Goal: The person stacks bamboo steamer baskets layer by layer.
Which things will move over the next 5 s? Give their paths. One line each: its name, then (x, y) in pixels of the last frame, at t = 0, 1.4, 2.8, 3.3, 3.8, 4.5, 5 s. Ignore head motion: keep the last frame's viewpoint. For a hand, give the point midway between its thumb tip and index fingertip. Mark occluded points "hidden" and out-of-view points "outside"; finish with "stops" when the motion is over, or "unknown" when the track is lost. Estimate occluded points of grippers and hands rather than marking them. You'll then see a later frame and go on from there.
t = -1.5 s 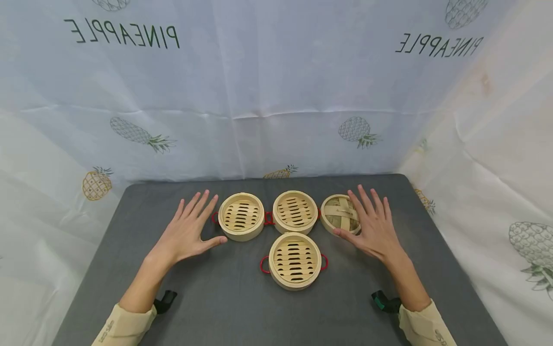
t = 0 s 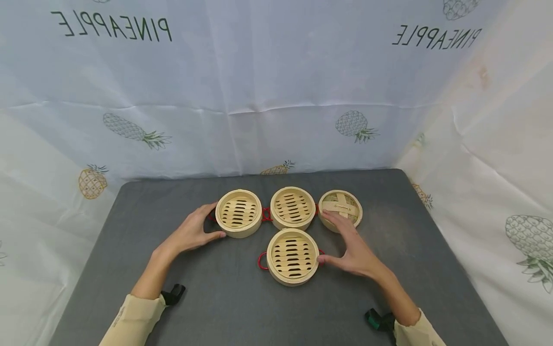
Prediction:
bamboo steamer basket with red handles: (292, 257) (293, 256) (283, 252) (276, 240) (267, 225) (253, 213) (247, 210)
right hand: (319, 238) (297, 259) (287, 253) (280, 241) (271, 226) (257, 214) (251, 209)

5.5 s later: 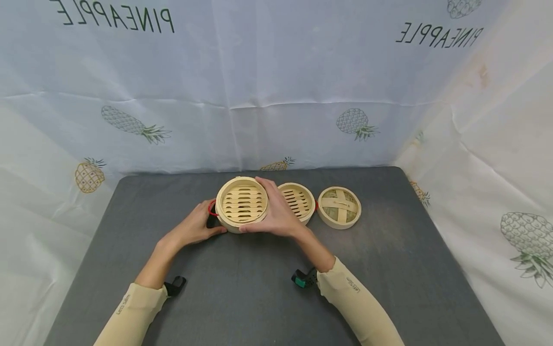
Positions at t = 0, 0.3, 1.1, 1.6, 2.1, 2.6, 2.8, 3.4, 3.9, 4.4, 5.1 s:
right hand: (246, 202) (243, 200) (238, 196) (238, 196) (239, 197) (239, 196) (239, 195) (252, 195) (261, 196) (273, 198) (290, 201)

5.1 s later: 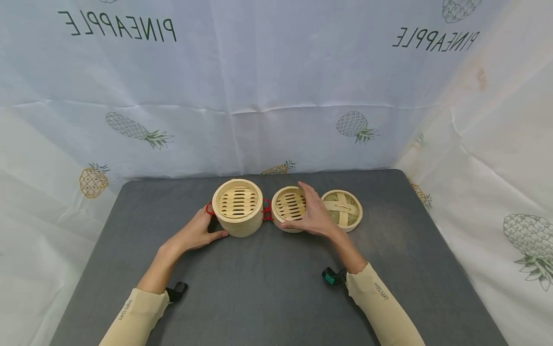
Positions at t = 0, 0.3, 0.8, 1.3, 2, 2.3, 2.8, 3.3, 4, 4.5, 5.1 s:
bamboo steamer basket with red handles: (293, 208) (293, 207) (293, 207) (293, 208) (292, 207) (292, 208) (292, 210) (290, 213) (289, 215) (288, 209) (283, 201)

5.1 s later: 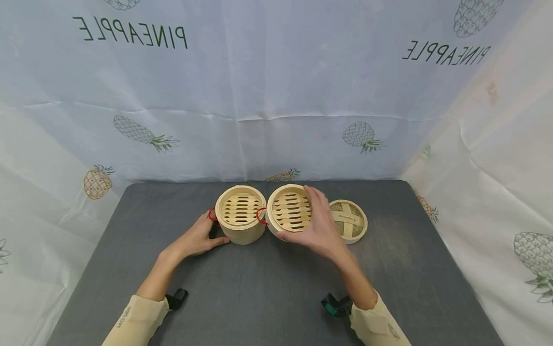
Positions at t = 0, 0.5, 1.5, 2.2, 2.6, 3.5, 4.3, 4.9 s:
bamboo steamer basket with red handles: (291, 211) (283, 206) (268, 198) (258, 198) (251, 196) (240, 195) (237, 197) (235, 199)
right hand: (291, 209) (283, 204) (266, 196) (256, 195) (250, 193) (239, 194) (234, 195) (232, 198)

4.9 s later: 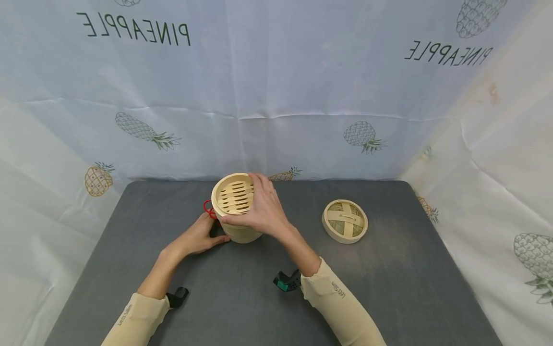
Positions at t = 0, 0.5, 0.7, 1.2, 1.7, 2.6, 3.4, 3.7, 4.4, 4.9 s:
right hand: (234, 196) (235, 196) (235, 197) (234, 196) (234, 196) (240, 195) (260, 197) (267, 200) (291, 204) (307, 207)

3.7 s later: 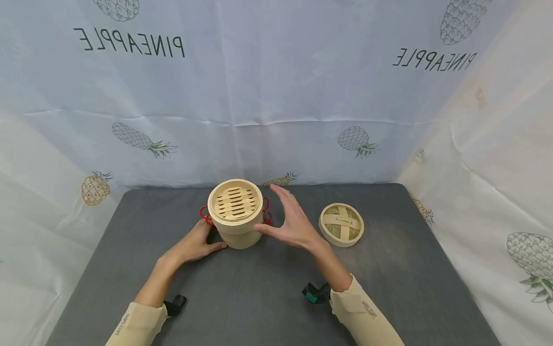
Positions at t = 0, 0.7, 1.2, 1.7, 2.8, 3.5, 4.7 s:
woven bamboo steamer lid: (341, 224) (341, 224) (341, 224) (341, 224) (341, 224) (340, 224) (329, 208)
right hand: (262, 205) (286, 208) (302, 211) (319, 214) (341, 220) (343, 220) (335, 205)

